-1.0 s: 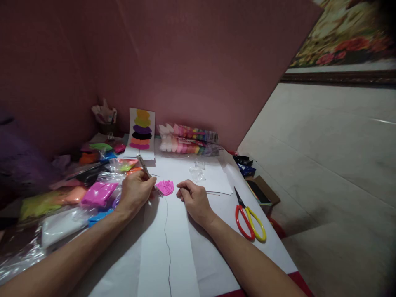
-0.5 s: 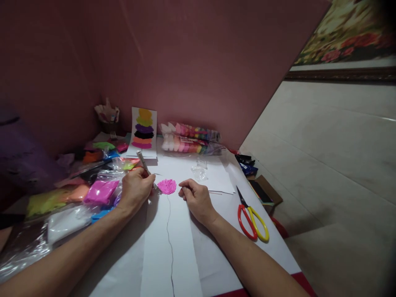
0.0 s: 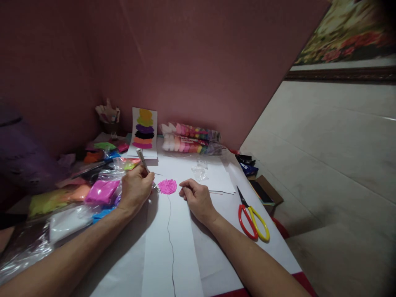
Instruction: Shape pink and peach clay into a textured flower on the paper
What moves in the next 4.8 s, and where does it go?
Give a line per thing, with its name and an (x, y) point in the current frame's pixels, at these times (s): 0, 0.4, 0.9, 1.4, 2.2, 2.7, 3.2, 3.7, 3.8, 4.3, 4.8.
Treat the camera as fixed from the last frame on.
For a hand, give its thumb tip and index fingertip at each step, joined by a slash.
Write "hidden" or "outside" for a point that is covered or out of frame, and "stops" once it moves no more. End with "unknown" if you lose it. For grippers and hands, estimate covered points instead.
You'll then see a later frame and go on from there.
small metal fork: (145, 167) (143, 166) (150, 169) (155, 171) (152, 170) (153, 170) (164, 175) (165, 176) (165, 176) (164, 175) (154, 170)
left hand: (152, 173)/(151, 178) (152, 169)/(150, 175) (161, 174)/(157, 181) (164, 176)/(161, 183) (161, 175)/(158, 181) (163, 174)/(160, 179) (173, 178)/(169, 183) (174, 179)/(169, 185) (172, 178)/(168, 185) (171, 179)/(167, 184) (164, 171)/(161, 175)
right hand: (186, 188)/(179, 187) (186, 188)/(179, 187) (186, 188)/(179, 187) (186, 188)/(179, 186) (186, 188)/(180, 186) (187, 184)/(182, 183) (186, 186)/(181, 184) (187, 185)/(181, 184) (187, 185)/(181, 184) (186, 186)/(180, 184) (178, 190)/(177, 192)

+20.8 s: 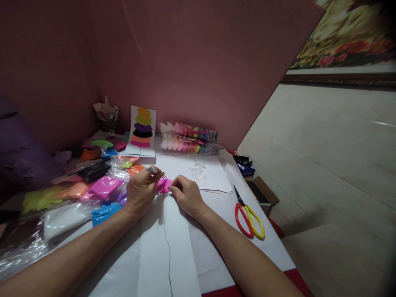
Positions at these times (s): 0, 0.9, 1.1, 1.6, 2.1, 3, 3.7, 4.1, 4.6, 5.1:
right hand: (171, 187)/(172, 189) (171, 187)/(172, 190) (171, 187)/(172, 190) (171, 187)/(172, 189) (171, 187)/(172, 189) (171, 187)/(173, 189) (176, 179)/(178, 185) (182, 175)/(183, 183) (179, 179)/(179, 184) (176, 185)/(175, 184)

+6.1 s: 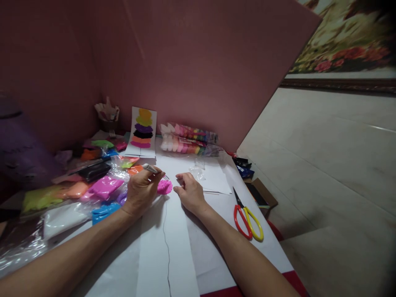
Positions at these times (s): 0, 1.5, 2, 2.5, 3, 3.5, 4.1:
white paper strip with drawn stem: (166, 239) (162, 236) (174, 236) stops
pink clay flower: (165, 187) (168, 181) (172, 181) stops
right hand: (177, 187)/(175, 179) (186, 183)/(177, 178) stops

